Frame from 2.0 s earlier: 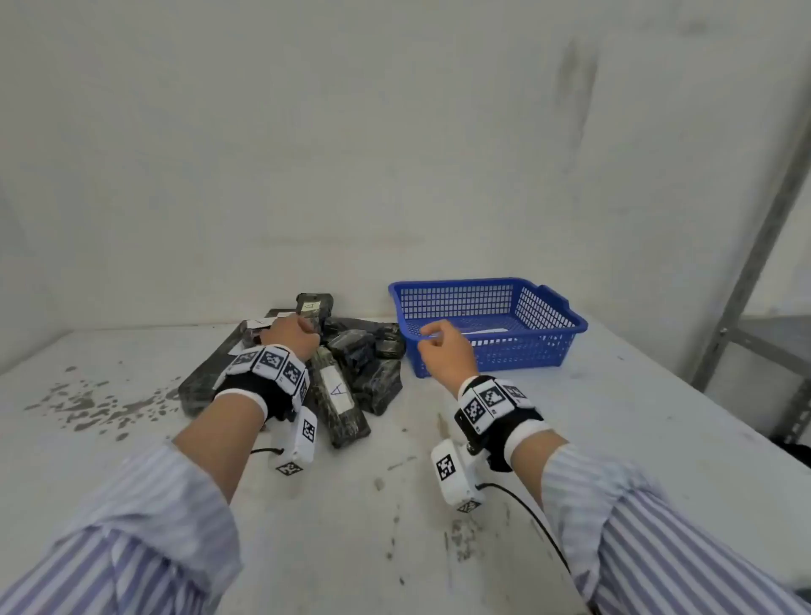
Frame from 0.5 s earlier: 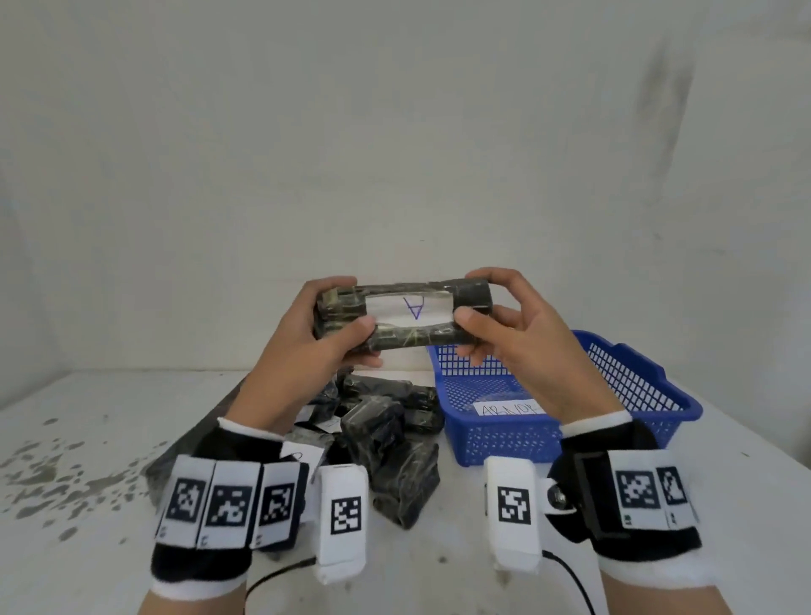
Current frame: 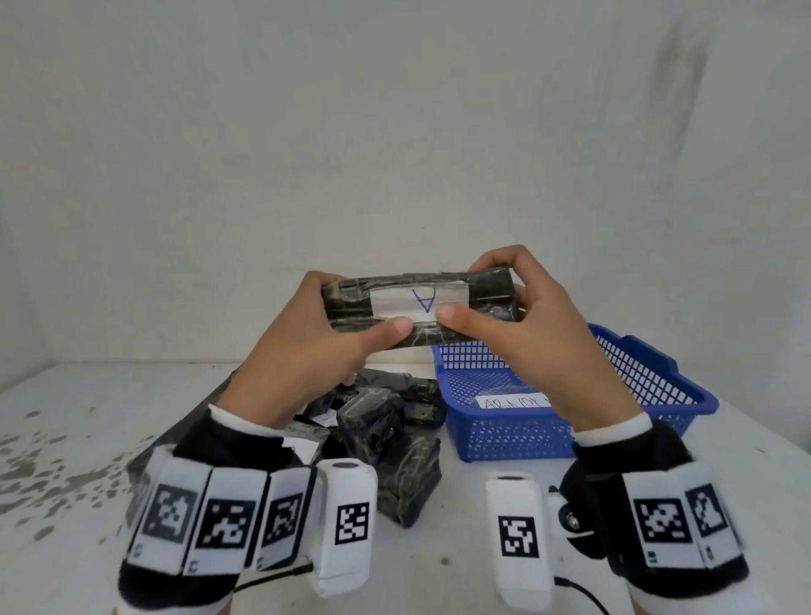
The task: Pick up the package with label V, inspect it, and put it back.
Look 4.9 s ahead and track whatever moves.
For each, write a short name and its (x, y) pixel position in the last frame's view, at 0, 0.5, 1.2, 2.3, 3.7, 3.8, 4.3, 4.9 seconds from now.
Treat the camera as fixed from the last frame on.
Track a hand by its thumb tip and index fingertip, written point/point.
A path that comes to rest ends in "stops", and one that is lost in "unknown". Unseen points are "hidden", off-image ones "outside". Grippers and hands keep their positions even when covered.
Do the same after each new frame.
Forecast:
long dark-green wrapped package with a blue A label: (419, 307) (432, 303) (436, 296) (433, 276) stops
left hand: (413, 312)/(362, 285) (419, 289)/(368, 280) (395, 261)/(371, 282) (371, 248)/(371, 258) (382, 267)/(359, 225) (383, 266)/(354, 231) (425, 272)/(350, 244) (356, 246)/(363, 260)
right hand: (437, 306)/(466, 277) (442, 289)/(481, 276) (498, 255)/(496, 268) (495, 241)/(477, 246) (503, 273)/(494, 223) (503, 271)/(499, 221) (447, 285)/(493, 209) (516, 233)/(499, 215)

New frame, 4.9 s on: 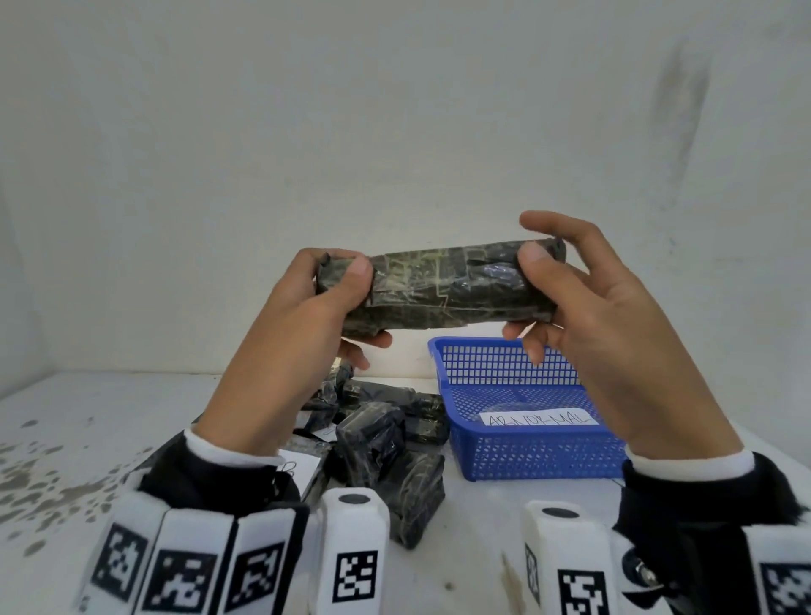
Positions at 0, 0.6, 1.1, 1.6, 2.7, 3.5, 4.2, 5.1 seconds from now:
long dark-green wrapped package with a blue A label: (441, 287) (449, 285) (448, 286) (447, 293) (446, 290) (441, 301) (439, 311) (442, 345)
left hand: (365, 257)/(372, 271) (403, 260)/(381, 285) (383, 236)/(381, 279) (424, 274)/(373, 286) (431, 288)/(377, 259) (353, 242)/(359, 274) (395, 258)/(372, 280) (430, 293)/(436, 248)
right hand: (527, 247)/(509, 229) (497, 261)/(502, 253) (523, 239)/(495, 256) (470, 285)/(490, 261) (464, 296)/(502, 243) (504, 256)/(487, 258) (476, 286)/(479, 293) (454, 299)/(442, 254)

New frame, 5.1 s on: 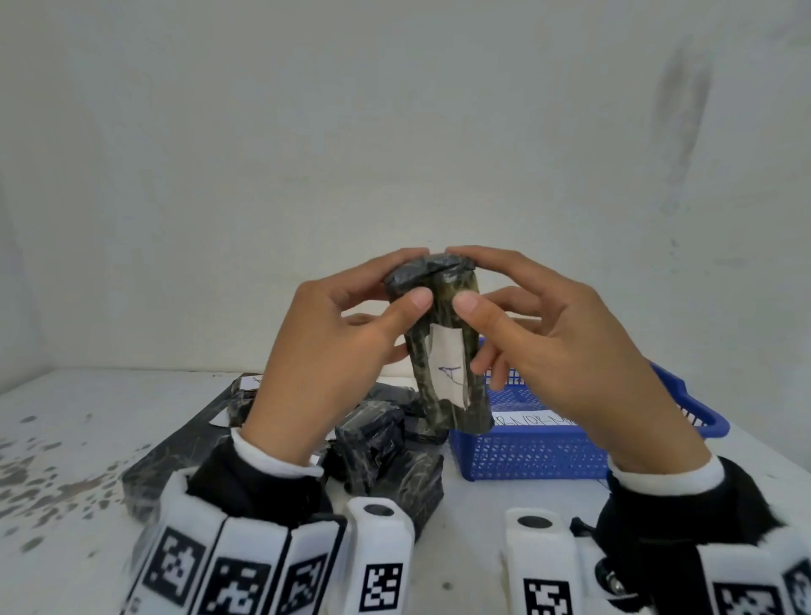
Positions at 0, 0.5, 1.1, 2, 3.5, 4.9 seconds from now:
long dark-green wrapped package with a blue A label: (442, 344) (444, 296) (430, 278) (440, 303) (438, 316) (432, 325)
left hand: (430, 291)/(437, 246) (429, 269)/(445, 256) (424, 296)/(398, 243) (421, 279)/(423, 250) (414, 275)/(433, 295) (420, 293)/(435, 304)
right hand: (454, 298)/(443, 252) (459, 289)/(440, 268) (460, 334)/(461, 241) (459, 301)/(449, 273) (457, 285)/(446, 278) (441, 301)/(444, 259)

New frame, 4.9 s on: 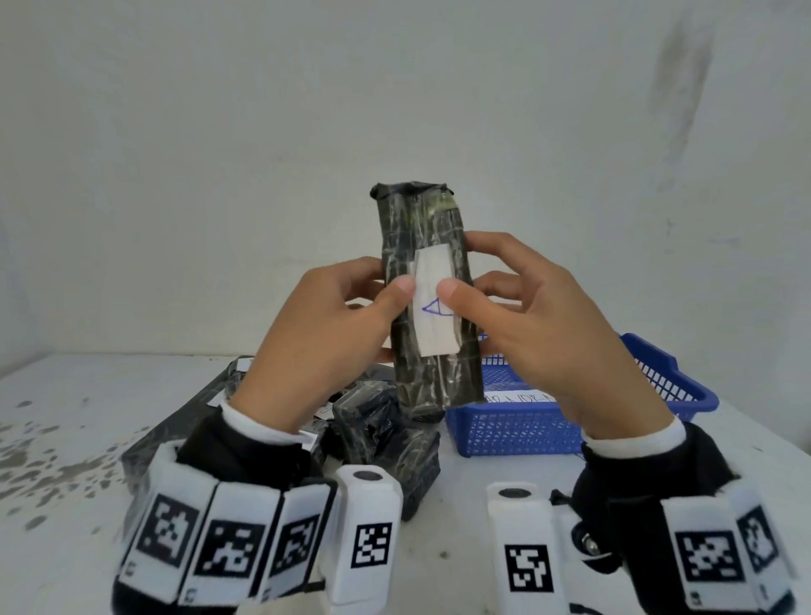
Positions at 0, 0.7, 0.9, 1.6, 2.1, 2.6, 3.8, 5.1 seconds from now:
long dark-green wrapped package with a blue A label: (428, 301) (427, 333) (432, 327) (434, 344) (417, 271) (432, 265) (434, 282) (598, 355)
left hand: (416, 268)/(431, 280) (416, 259)/(436, 273) (416, 250)/(446, 260) (439, 264)/(446, 276) (394, 234)/(339, 239) (423, 277)/(358, 203) (407, 235)/(368, 262) (507, 379)/(459, 358)
right hand: (437, 277)/(440, 235) (433, 278)/(433, 232) (440, 272)/(438, 238) (466, 262)/(455, 252) (478, 264)/(487, 228) (453, 283)/(502, 217) (468, 239)/(487, 266) (648, 340)/(674, 325)

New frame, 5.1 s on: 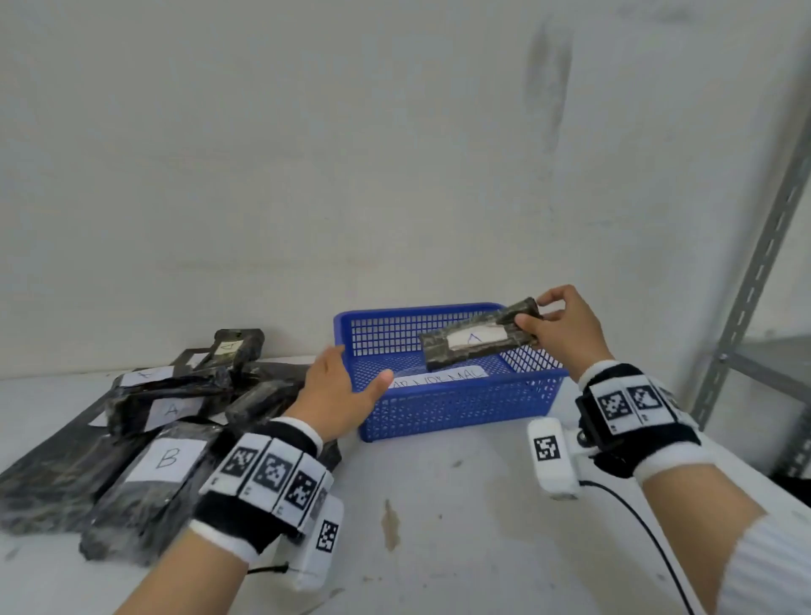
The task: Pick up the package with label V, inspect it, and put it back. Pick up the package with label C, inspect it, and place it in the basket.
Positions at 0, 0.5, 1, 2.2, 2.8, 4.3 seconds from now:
long dark-green wrapped package with a blue A label: (479, 336) (507, 368) hidden hidden hidden hidden
small black wrapped box package with a red-lettered label: hidden hidden hidden (277, 360) (252, 302) (209, 319)
left hand: (392, 367)/(356, 351) (376, 373)/(345, 361) (378, 375)/(347, 364) (291, 399)/(272, 326) (247, 289)/(250, 256) (246, 286)/(258, 275)
right hand: (518, 319)/(537, 304) (523, 368)/(529, 353) (525, 366)/(525, 369) (356, 311)/(350, 334) (309, 298)/(298, 270) (293, 288)/(287, 279)

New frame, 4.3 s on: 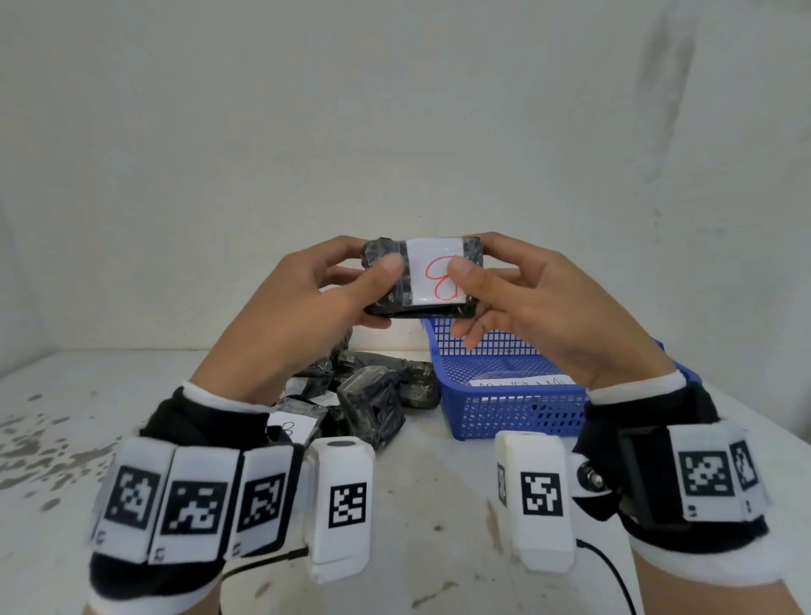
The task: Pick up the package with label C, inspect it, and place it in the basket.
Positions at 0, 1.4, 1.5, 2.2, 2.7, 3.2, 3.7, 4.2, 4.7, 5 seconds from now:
small black wrapped box package with a red-lettered label: (423, 275) (415, 254) (415, 253) (423, 271) (424, 280) (416, 257) (432, 254) (426, 267) (431, 276) (426, 258)
left hand: (400, 261)/(405, 254) (401, 252)/(384, 243) (398, 252)/(382, 243) (400, 239)/(402, 245) (419, 221)/(410, 251) (402, 259)/(392, 241) (416, 252)/(418, 236) (395, 240)/(411, 251) (397, 211)/(407, 232) (395, 264)/(397, 232)
right hand: (453, 264)/(432, 259) (442, 262)/(439, 223) (435, 265)/(436, 222) (448, 242)/(435, 242) (434, 266)/(434, 245) (443, 250)/(438, 223) (431, 253)/(437, 232) (452, 240)/(434, 247) (442, 257)/(443, 255) (442, 252)/(452, 194)

